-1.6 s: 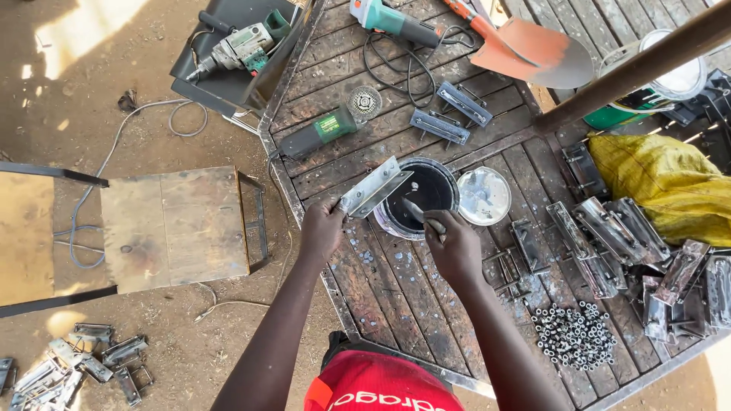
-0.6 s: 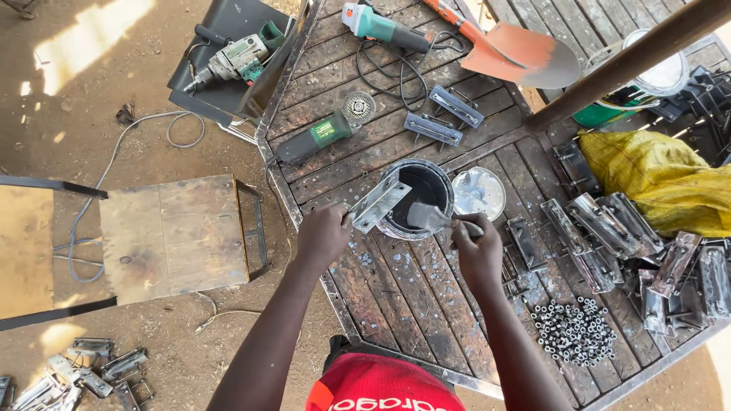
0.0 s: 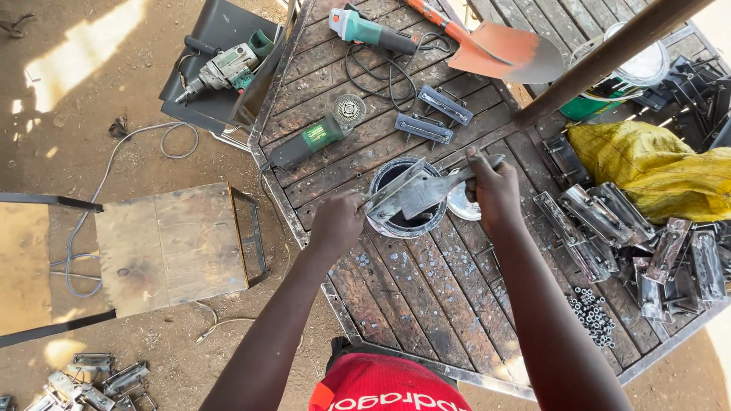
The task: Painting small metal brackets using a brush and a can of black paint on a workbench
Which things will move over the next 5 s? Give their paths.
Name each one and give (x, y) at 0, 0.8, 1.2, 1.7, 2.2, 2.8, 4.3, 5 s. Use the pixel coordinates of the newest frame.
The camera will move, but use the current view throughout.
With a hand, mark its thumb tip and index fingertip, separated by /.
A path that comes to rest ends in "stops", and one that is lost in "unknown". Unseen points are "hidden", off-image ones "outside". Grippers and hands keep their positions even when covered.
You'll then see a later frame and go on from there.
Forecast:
paintbrush: (448, 183) (425, 179) (484, 163) (482, 174) (462, 181) (478, 172) (445, 199) (459, 196)
metal angle bracket with holes: (397, 191) (401, 194) (400, 201) (396, 203) (398, 206) (393, 202) (402, 212) (404, 213)
left hand: (362, 209)/(364, 212) (372, 211)/(371, 214) (358, 217)/(356, 217) (353, 219)/(350, 221) (358, 213)/(362, 209) (350, 214)/(356, 215) (365, 215)/(370, 212) (359, 216)/(364, 213)
right hand: (469, 152)/(469, 172) (430, 157)/(433, 174) (507, 137)/(505, 155) (507, 152)/(501, 169) (490, 160)/(482, 173) (494, 164)/(493, 166) (472, 175)/(471, 193) (487, 173)/(485, 191)

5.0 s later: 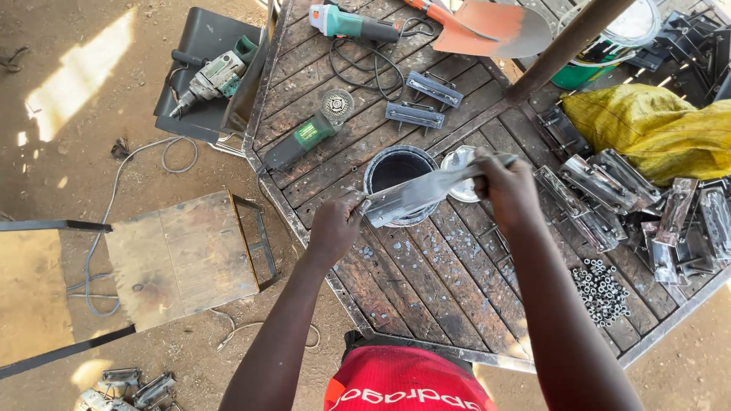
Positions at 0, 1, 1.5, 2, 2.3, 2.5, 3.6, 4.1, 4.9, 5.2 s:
paintbrush: (451, 178) (457, 175) (507, 173) (474, 211) (477, 202) (427, 224) (498, 181) (476, 201) (502, 212) (515, 186)
metal angle bracket with holes: (400, 201) (392, 204) (392, 193) (400, 199) (398, 210) (392, 206) (406, 210) (408, 191) (404, 208) (385, 216)
left hand: (355, 208)/(360, 205) (352, 207)/(356, 218) (354, 205)/(361, 218) (383, 203)/(386, 213) (397, 204)/(400, 217) (399, 200)/(395, 192) (371, 200)/(376, 198) (369, 189)/(372, 184) (361, 205)/(363, 200) (336, 213)/(339, 208)
right hand: (476, 151)/(476, 169) (483, 160)/(480, 164) (541, 157)/(528, 166) (410, 218)/(406, 207) (416, 212)/(414, 211) (427, 210)/(425, 208) (544, 149)/(513, 165) (509, 188)/(496, 197) (520, 184)/(517, 200) (529, 196)/(532, 195)

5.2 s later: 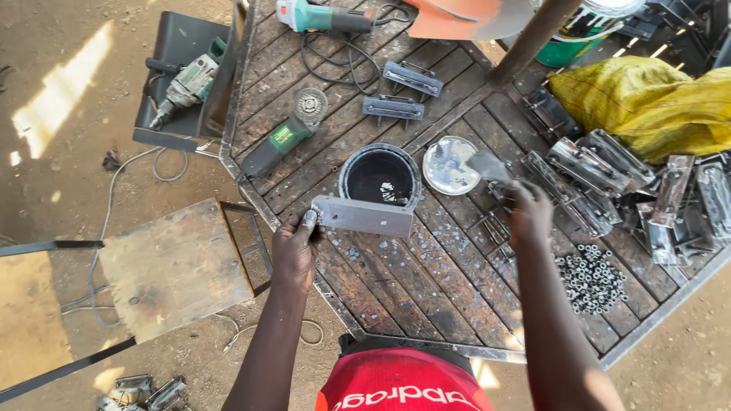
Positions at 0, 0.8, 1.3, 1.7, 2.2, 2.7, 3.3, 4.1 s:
paintbrush: (498, 175) (458, 178) stops
metal angle bracket with holes: (363, 217) (406, 244) (422, 264) (435, 271) (460, 259) (460, 250) (470, 254) (464, 231)
metal U-bolt with backing plate: (501, 244) (501, 244) (505, 249) (553, 284) (582, 340) (564, 337) (558, 329) (497, 269)
metal U-bolt: (487, 227) (487, 227) (480, 261) (489, 279) stops
left hand: (312, 217)/(315, 211) (356, 238)/(359, 235) (375, 269)/(376, 265) (395, 269)/(396, 263) (426, 251)/(429, 240) (428, 234)/(428, 227) (438, 244)/(440, 232) (416, 236)/(419, 234)
right hand: (514, 184)/(517, 182) (483, 253)/(488, 245) (485, 245)/(485, 250) (533, 242)/(524, 246) (530, 261)/(521, 263) (519, 264)/(512, 265) (514, 262)/(505, 255) (503, 275)/(492, 256)

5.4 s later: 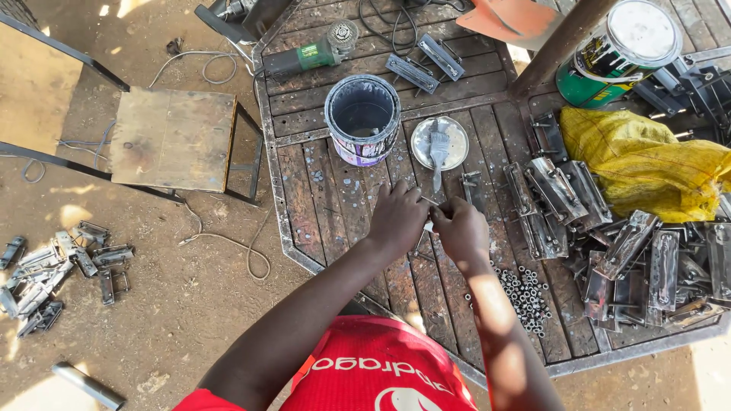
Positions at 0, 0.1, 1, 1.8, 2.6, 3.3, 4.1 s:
paintbrush: (439, 155) (439, 155) (439, 155) (439, 155) (439, 155) (437, 156) (461, 98)
metal angle bracket with holes: (427, 220) (428, 217) (420, 194) (393, 200) (386, 199) (343, 187) (325, 65)
left hand: (421, 215)/(423, 215) (423, 209)/(423, 211) (402, 189)/(403, 175) (393, 195)/(380, 189) (404, 205)/(366, 194) (347, 182)/(310, 171) (330, 57)/(296, 50)
right hand: (433, 214)/(434, 217) (433, 211)/(432, 212) (444, 202)/(439, 191) (405, 208)/(404, 196) (401, 212)/(399, 203) (430, 185)/(451, 181) (471, 90)/(471, 89)

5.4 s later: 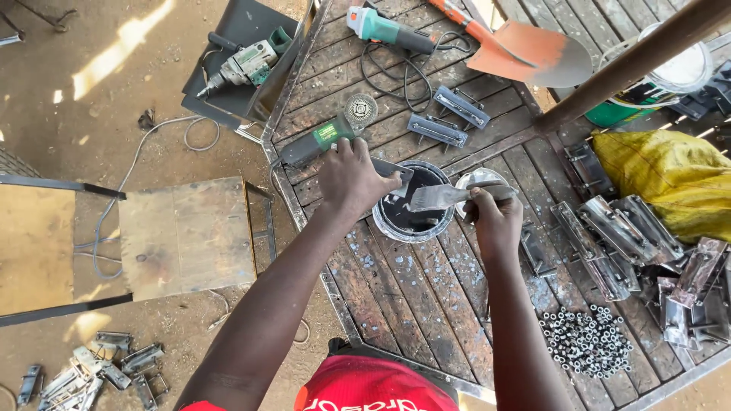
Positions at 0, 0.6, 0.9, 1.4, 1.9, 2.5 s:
paintbrush: (459, 195) (456, 196) (472, 200) (498, 224) (510, 207) (533, 188)
metal angle bracket with holes: (386, 175) (396, 178) (402, 184) (399, 186) (418, 202) (443, 212)
metal U-bolt with backing plate: hidden hidden hidden hidden (404, 199) (426, 216)
left hand: (403, 175)/(361, 152) (414, 186)/(371, 155) (417, 188)/(374, 157) (397, 168)/(362, 165) (400, 172)/(390, 189) (434, 184)/(423, 215)
right hand: (475, 190)/(472, 194) (470, 191)/(468, 197) (484, 196)/(478, 205) (513, 215)/(510, 221) (521, 195)/(519, 201) (550, 181)/(549, 187)

